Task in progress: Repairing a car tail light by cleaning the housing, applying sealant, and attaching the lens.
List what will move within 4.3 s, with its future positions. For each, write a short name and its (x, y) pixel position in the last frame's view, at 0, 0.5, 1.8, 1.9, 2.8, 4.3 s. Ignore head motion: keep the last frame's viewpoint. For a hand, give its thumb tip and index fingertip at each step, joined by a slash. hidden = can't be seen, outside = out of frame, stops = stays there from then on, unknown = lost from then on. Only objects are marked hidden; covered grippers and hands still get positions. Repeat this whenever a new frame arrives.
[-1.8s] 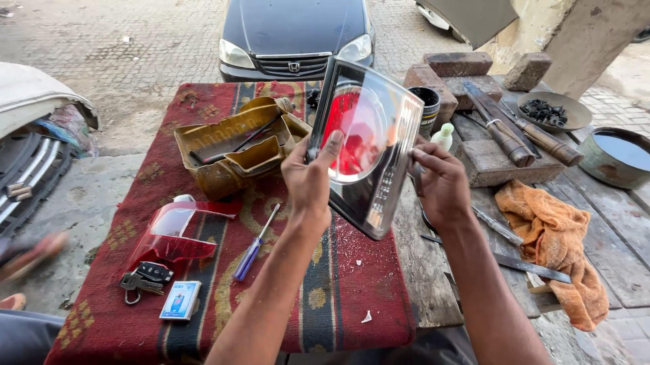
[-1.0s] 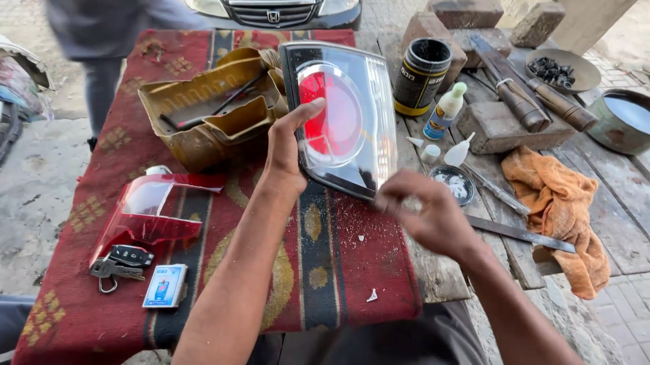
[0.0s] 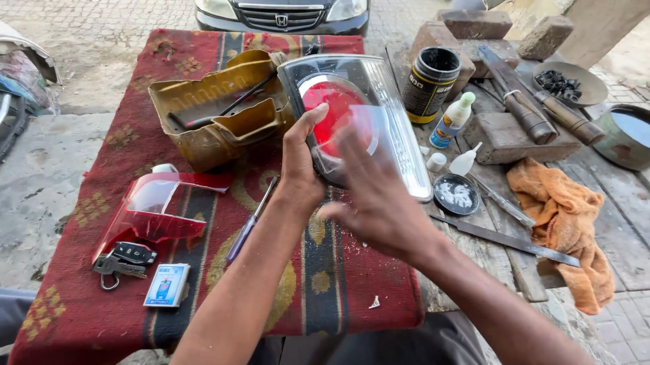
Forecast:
car tail light with round red lens: (353, 124) (365, 125) (404, 125) (407, 121) (417, 117) (353, 127)
left hand: (327, 107)/(337, 111) (319, 97)/(335, 103) (377, 107)/(347, 52) (332, 93)/(272, 47) (389, 144)/(409, 104) (335, 104)/(326, 104)
right hand: (312, 213)/(335, 131) (398, 108)/(438, 81) (409, 127)/(421, 105) (413, 123)/(427, 100) (455, 118)/(452, 91) (371, 233)/(370, 228)

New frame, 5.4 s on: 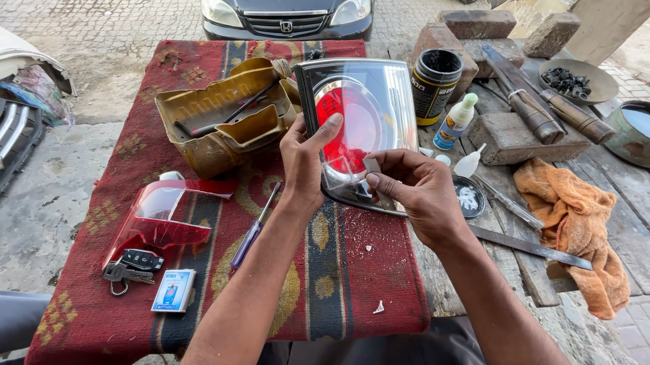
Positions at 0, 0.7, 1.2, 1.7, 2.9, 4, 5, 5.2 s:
car tail light with round red lens: (357, 132) (356, 126) (355, 127) (357, 127) (372, 140) stops
small flat metal scraper blade: (377, 172) (376, 162) (368, 183) (377, 167) (398, 165) (395, 170) (401, 162) (401, 163)
left hand: (342, 111)/(332, 109) (345, 112)/(333, 109) (344, 112)/(333, 112) (346, 114)/(336, 112) (349, 119)/(345, 121) (351, 117)/(347, 117) (344, 122)/(346, 122) (343, 122)/(344, 124)
right hand: (367, 180)/(372, 161) (375, 156)/(367, 143) (351, 166)/(348, 162) (368, 161)/(363, 154) (397, 151)/(393, 144) (403, 150)/(381, 142) (413, 143)/(392, 135) (413, 146)/(391, 136)

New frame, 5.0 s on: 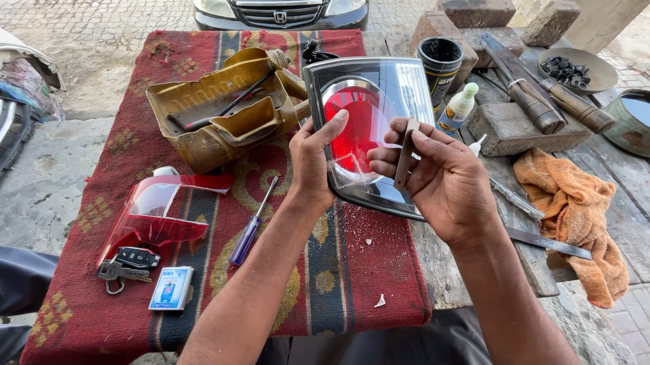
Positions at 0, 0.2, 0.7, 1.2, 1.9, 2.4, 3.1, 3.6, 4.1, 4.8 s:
car tail light with round red lens: (369, 133) (368, 133) (368, 132) (369, 132) (370, 134) (370, 133) (372, 127) (373, 126) (374, 126) (378, 144)
small flat metal scraper blade: (405, 155) (405, 156) (409, 155) (414, 154) (429, 161) (422, 170) (394, 156) (382, 153) (388, 145) (408, 160)
left hand: (344, 115)/(346, 114) (342, 115)/(343, 117) (343, 115)/(346, 113) (344, 115)/(345, 112) (348, 109)/(342, 113) (351, 109)/(343, 112) (370, 115)/(348, 101) (363, 109)/(344, 96) (358, 106)/(343, 94) (361, 111)/(347, 89)
right hand: (415, 135)/(393, 128) (415, 138)/(392, 129) (409, 141)/(396, 141) (394, 168)/(384, 144) (439, 120)/(409, 155) (411, 147)/(405, 147) (378, 160)/(388, 145) (380, 148)/(375, 137) (389, 141)/(381, 139) (404, 168)/(405, 165)

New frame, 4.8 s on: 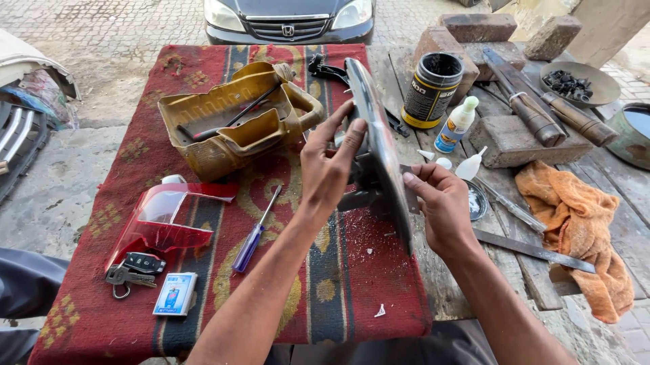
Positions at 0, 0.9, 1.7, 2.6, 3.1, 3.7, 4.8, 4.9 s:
car tail light with round red lens: (378, 154) (397, 163) stops
small flat metal scraper blade: (408, 170) (415, 130) (401, 126) (397, 125) (400, 130) (407, 132) (402, 147) (404, 140)
left hand: (361, 123)/(348, 101) (389, 177)/(381, 110) (393, 175)/(383, 110) stops
right hand: (404, 178)/(405, 175) (411, 131)/(415, 121) (395, 118)/(389, 119) (396, 118)/(392, 117) (396, 122)/(390, 121) (402, 123)/(400, 123) (392, 138)/(388, 136) (401, 132)/(398, 128)

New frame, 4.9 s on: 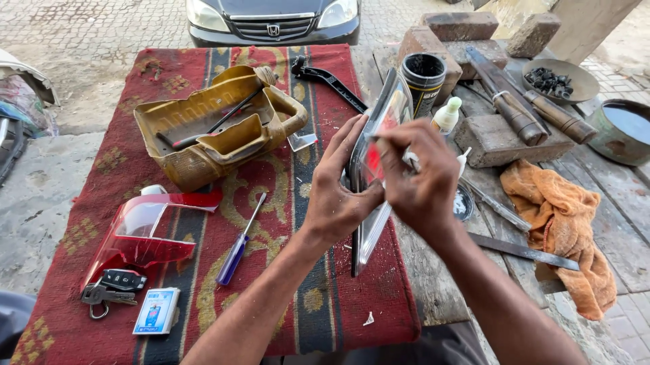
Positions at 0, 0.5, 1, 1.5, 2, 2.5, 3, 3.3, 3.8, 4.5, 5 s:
small flat metal scraper blade: (386, 146) (389, 142) (380, 145) (382, 129) (388, 131) (384, 149) (388, 145) (392, 134) (388, 141) (386, 147) (385, 142)
right hand: (382, 138)/(379, 135) (379, 128)/(377, 128) (370, 136)/(364, 134) (377, 124)/(373, 123) (380, 124)/(377, 125) (371, 139)/(366, 139) (380, 135)/(375, 133) (387, 125)/(384, 124) (380, 131)/(375, 132) (372, 139)/(368, 139) (372, 134)/(367, 134)

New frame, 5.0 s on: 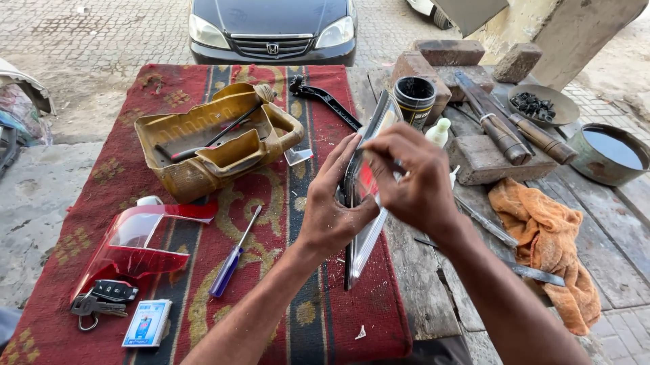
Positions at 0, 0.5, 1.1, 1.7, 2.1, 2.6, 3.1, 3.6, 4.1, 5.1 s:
small flat metal scraper blade: (378, 158) (381, 149) (377, 173) (383, 148) (388, 145) (378, 146) (376, 165) (380, 165) (387, 158) (386, 155)
right hand: (365, 150)/(361, 151) (378, 143)/(374, 142) (364, 161)/(361, 161) (377, 141)/(373, 142) (378, 137)/(374, 136) (368, 141)/(363, 140) (365, 155)/(360, 156) (367, 156)/(364, 155) (383, 149)/(378, 148) (379, 152)/(375, 151)

